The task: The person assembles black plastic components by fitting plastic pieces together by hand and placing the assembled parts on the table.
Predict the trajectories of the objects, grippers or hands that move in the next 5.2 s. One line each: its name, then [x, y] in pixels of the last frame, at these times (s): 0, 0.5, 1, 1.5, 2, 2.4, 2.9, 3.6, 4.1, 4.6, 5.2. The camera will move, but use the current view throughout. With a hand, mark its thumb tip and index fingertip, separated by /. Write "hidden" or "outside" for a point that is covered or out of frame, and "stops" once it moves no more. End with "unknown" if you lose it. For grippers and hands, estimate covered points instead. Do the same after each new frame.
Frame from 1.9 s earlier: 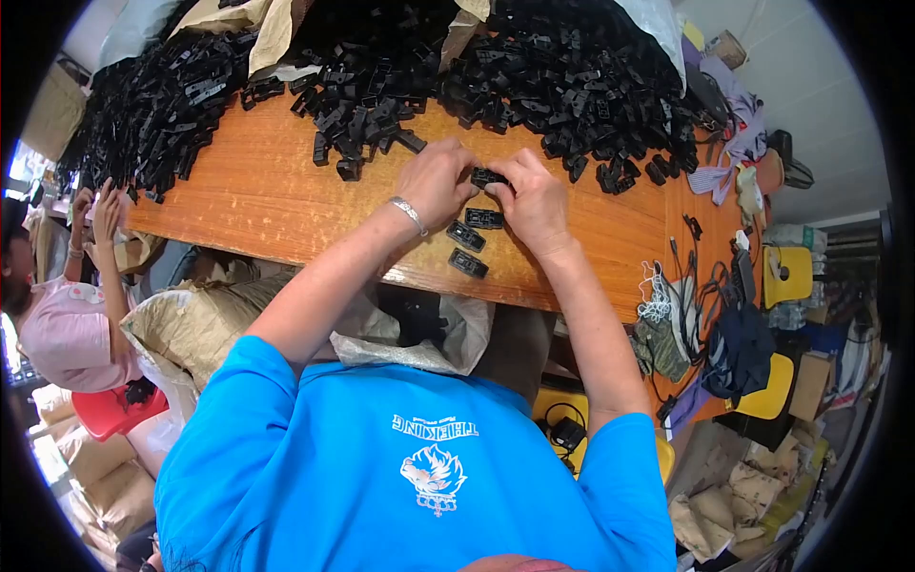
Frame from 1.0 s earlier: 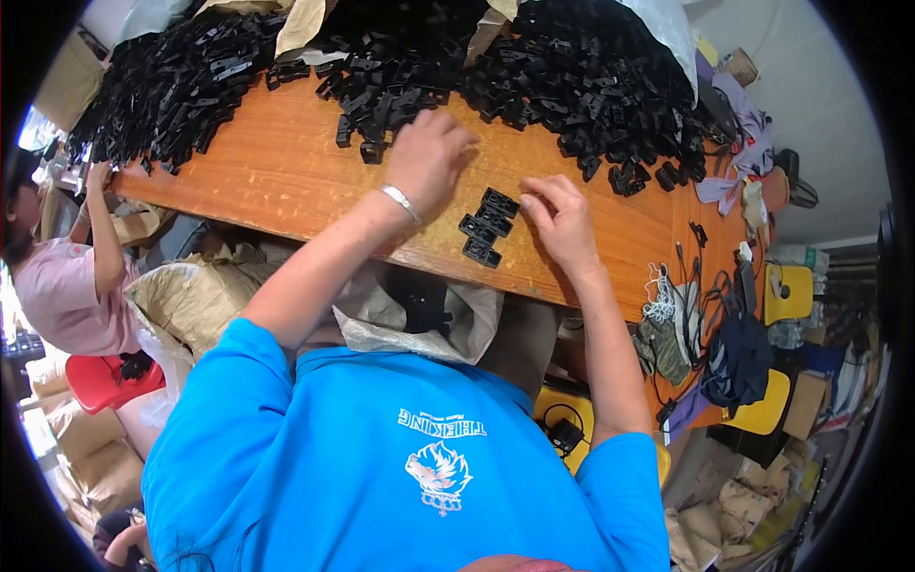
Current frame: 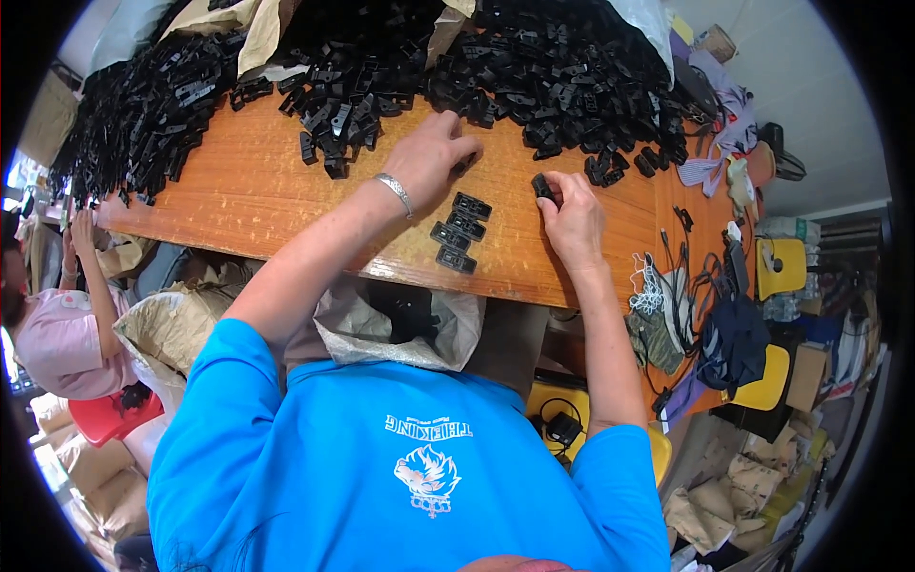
black plastic frame: [463, 166] [474, 172] [471, 171] [466, 169] [470, 167] [469, 169] [462, 198] stops
black plastic insert: [543, 187] [520, 202] [494, 181] [487, 160] [480, 168] [477, 169] hidden hidden hidden hidden hidden
black plastic insert: hidden hidden hidden hidden hidden hidden hidden [543, 157] [542, 176] [499, 206] [503, 208]
left hand: [450, 167]/[474, 153] [455, 174]/[471, 158] [483, 174]/[487, 167] [459, 170]/[462, 141] [459, 177]/[458, 159] [466, 163]/[455, 158] [457, 144]/[453, 129] [464, 125]/[447, 121] [481, 169]/[483, 146] stops
right hand: [542, 202]/[548, 182] [525, 211]/[539, 196] [493, 191]/[508, 178] [486, 169]/[493, 154] [479, 178]/[484, 159] [477, 181]/[480, 160] [486, 195]/[488, 184] [539, 155]/[546, 146] [562, 168]/[558, 162] [507, 202]/[518, 192] [497, 216]/[509, 198]

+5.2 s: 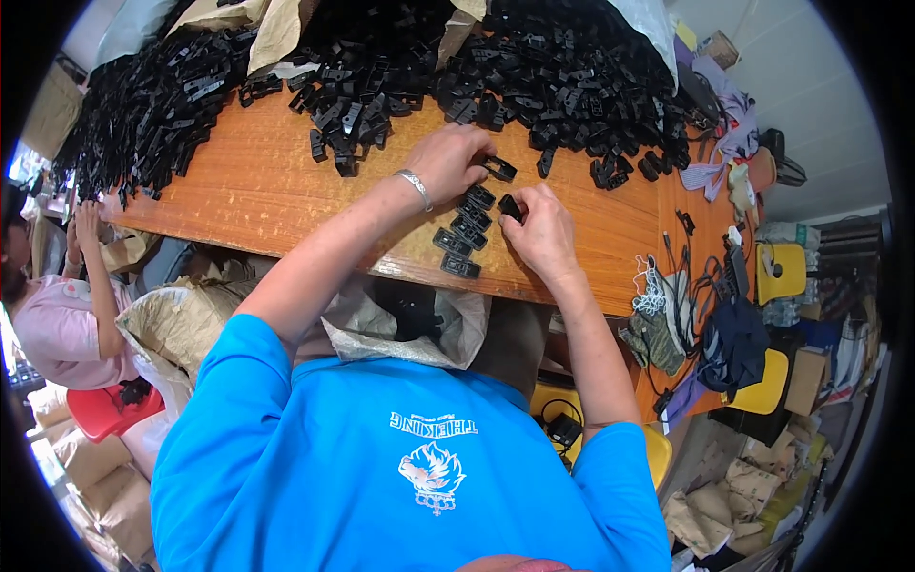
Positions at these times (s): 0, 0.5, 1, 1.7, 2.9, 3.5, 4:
black plastic frame: [497, 167] [497, 163] [494, 163] [491, 191] [490, 201] stops
black plastic insert: [510, 209] [509, 157] [499, 163] hidden hidden hidden hidden
black plastic insert: [546, 162] [546, 162] [546, 162] [546, 162] [538, 175] [504, 162] hidden
right hand: [504, 217]/[516, 199] [507, 169]/[516, 149] [502, 176]/[506, 157] [496, 200]/[498, 175] [525, 178]/[533, 176] [499, 169]/[504, 151] [508, 182]/[497, 159]

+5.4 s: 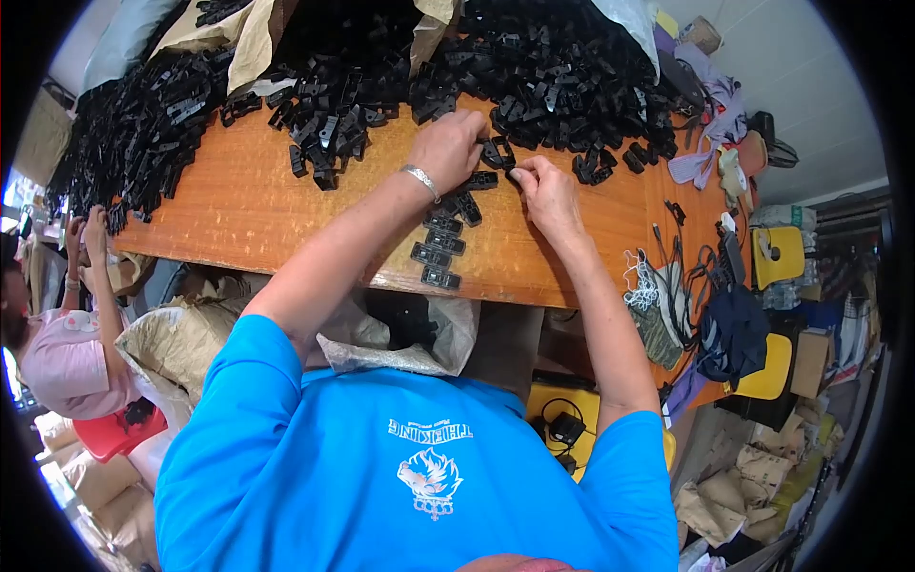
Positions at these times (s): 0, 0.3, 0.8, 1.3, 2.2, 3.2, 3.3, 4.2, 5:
black plastic assembly: [440, 277] [440, 277] [440, 277] [415, 288] hidden hidden hidden hidden hidden
black plastic frame: [467, 209] [467, 209] [467, 209] [434, 266] hidden hidden hidden hidden hidden
black plastic frame: [480, 180] [480, 180] [480, 180] [462, 232] hidden hidden hidden hidden hidden
black plastic frame: [505, 152] [505, 152] [505, 152] [505, 152] [505, 152] [460, 209] [458, 208] [440, 259] hidden
black plastic insert: [515, 176] [514, 181] [517, 178] [520, 175] [516, 181] [490, 200] [475, 203] hidden hidden
left hand: [475, 144]/[479, 134] [475, 156]/[479, 143] [480, 158]/[477, 137] [440, 236]/[438, 226] [435, 293]/[424, 290] [448, 214]/[452, 191] [447, 215]/[447, 192] [446, 200]/[443, 191] [451, 153]/[443, 146]
right hand: [512, 171]/[519, 171] [513, 172]/[521, 175] [509, 184]/[523, 175] [513, 179]/[525, 178] [512, 184]/[523, 181] [488, 211]/[499, 199] [474, 214]/[484, 199] [444, 272]/[454, 260] [496, 164]/[506, 147]

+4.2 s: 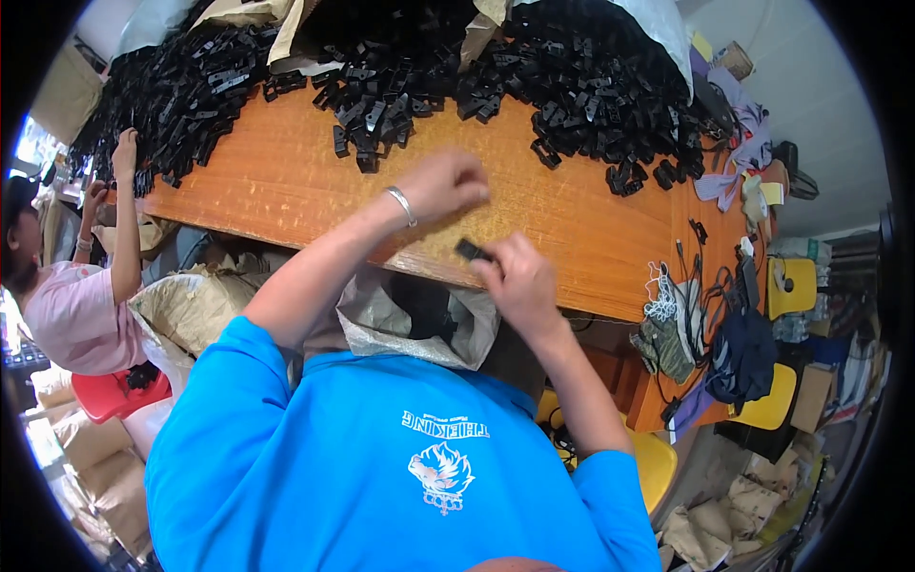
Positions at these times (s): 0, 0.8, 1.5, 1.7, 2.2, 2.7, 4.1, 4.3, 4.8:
black plastic frame: hidden [503, 142] [509, 193] [508, 193] [507, 192] [505, 191] [497, 228] stops
black plastic insert: hidden hidden [571, 170] [524, 205] [518, 226] [509, 189] hidden hidden hidden
black plastic frame: [545, 153] [536, 155] [531, 159] [531, 159] [531, 159] [531, 159] [520, 178] stops
black plastic insert: hidden hidden hidden hidden hidden hidden [557, 146] [557, 156] [518, 178]
left hand: [484, 195]/[482, 186] [492, 151]/[485, 143] [498, 205]/[507, 178] [526, 230]/[531, 191] [505, 228]/[512, 214] [488, 197]/[488, 182] [510, 189]/[516, 172] [502, 181]/[508, 162] [502, 184]/[503, 165]
right hand: [476, 265]/[487, 254] [534, 166]/[545, 151] [561, 177]/[576, 170] [521, 201]/[527, 186] [517, 237]/[526, 218] [512, 200]/[516, 185] [552, 145]/[557, 128] [549, 166]/[558, 153] [523, 189]/[526, 172]

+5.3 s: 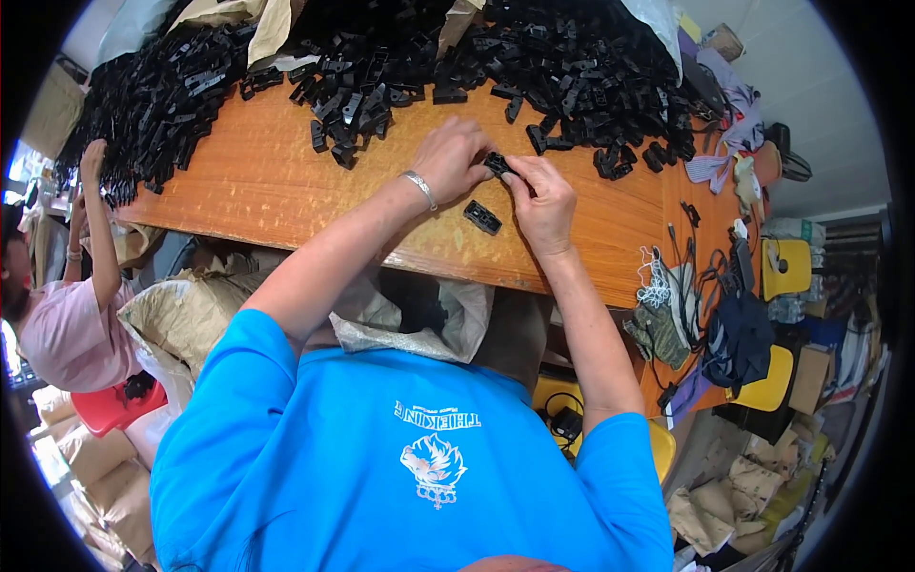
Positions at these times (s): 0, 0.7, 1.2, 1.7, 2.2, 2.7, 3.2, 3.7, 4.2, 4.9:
black plastic frame: [497, 166] [490, 191] [500, 214] stops
black plastic frame: [449, 94] [449, 94] [455, 93] [493, 154] [491, 150] [485, 159] [491, 186] stops
black plastic insert: hidden [537, 140] [532, 137] [545, 172] [499, 152] hidden hidden hidden hidden hidden
black plastic insert: hidden hidden hidden hidden hidden hidden [551, 141] [519, 172] [523, 174] [526, 179]
left hand: [486, 171]/[486, 154] [481, 171]/[474, 162] [445, 106]/[441, 91] [486, 163]/[487, 142] [480, 161]/[476, 142] [481, 151]/[470, 146] [445, 94]/[451, 64] [482, 135]/[491, 117] [489, 126]/[494, 112] [482, 141]/[484, 134]
right hand: [508, 175]/[510, 160] [507, 188]/[508, 182] [530, 145]/[537, 133] [540, 176]/[546, 159] [497, 161]/[499, 141] [492, 166]/[494, 151] [557, 150]/[551, 133] [524, 172]/[524, 162] [522, 180]/[524, 166] [522, 186]/[528, 169]

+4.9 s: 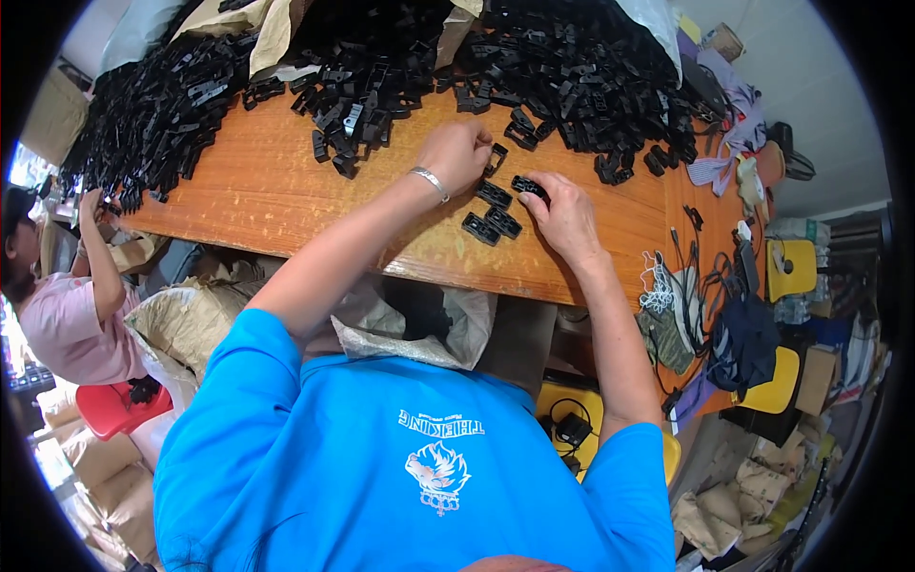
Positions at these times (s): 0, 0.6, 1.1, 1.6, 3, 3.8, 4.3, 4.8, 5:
black plastic frame: [495, 159] [499, 173] [498, 170] [496, 167] [495, 206] stops
black plastic insert: [529, 187] [540, 179] [529, 169] [504, 166] hidden hidden hidden hidden hidden
black plastic frame: hidden hidden hidden hidden [507, 156] [508, 164] [500, 190] stops
black plastic insert: hidden hidden hidden hidden [545, 154] [513, 164] hidden hidden hidden
black plastic insert: hidden hidden hidden hidden [524, 121] [524, 121] [524, 121] [528, 135] [533, 153]
left hand: [485, 149]/[487, 142] [488, 171]/[498, 158] [493, 176]/[490, 159] [491, 174]/[486, 157] [499, 165]/[496, 147] [502, 159]/[491, 152] [482, 134]/[479, 124] [478, 128]/[472, 121] [487, 142]/[485, 138]
right hand: [525, 194]/[531, 177] [533, 182]/[543, 171] [523, 177]/[532, 163] [503, 174]/[505, 158] [547, 167]/[552, 148] [520, 168]/[509, 152] [523, 152]/[526, 143] [522, 147]/[539, 143] [527, 162]/[543, 159]

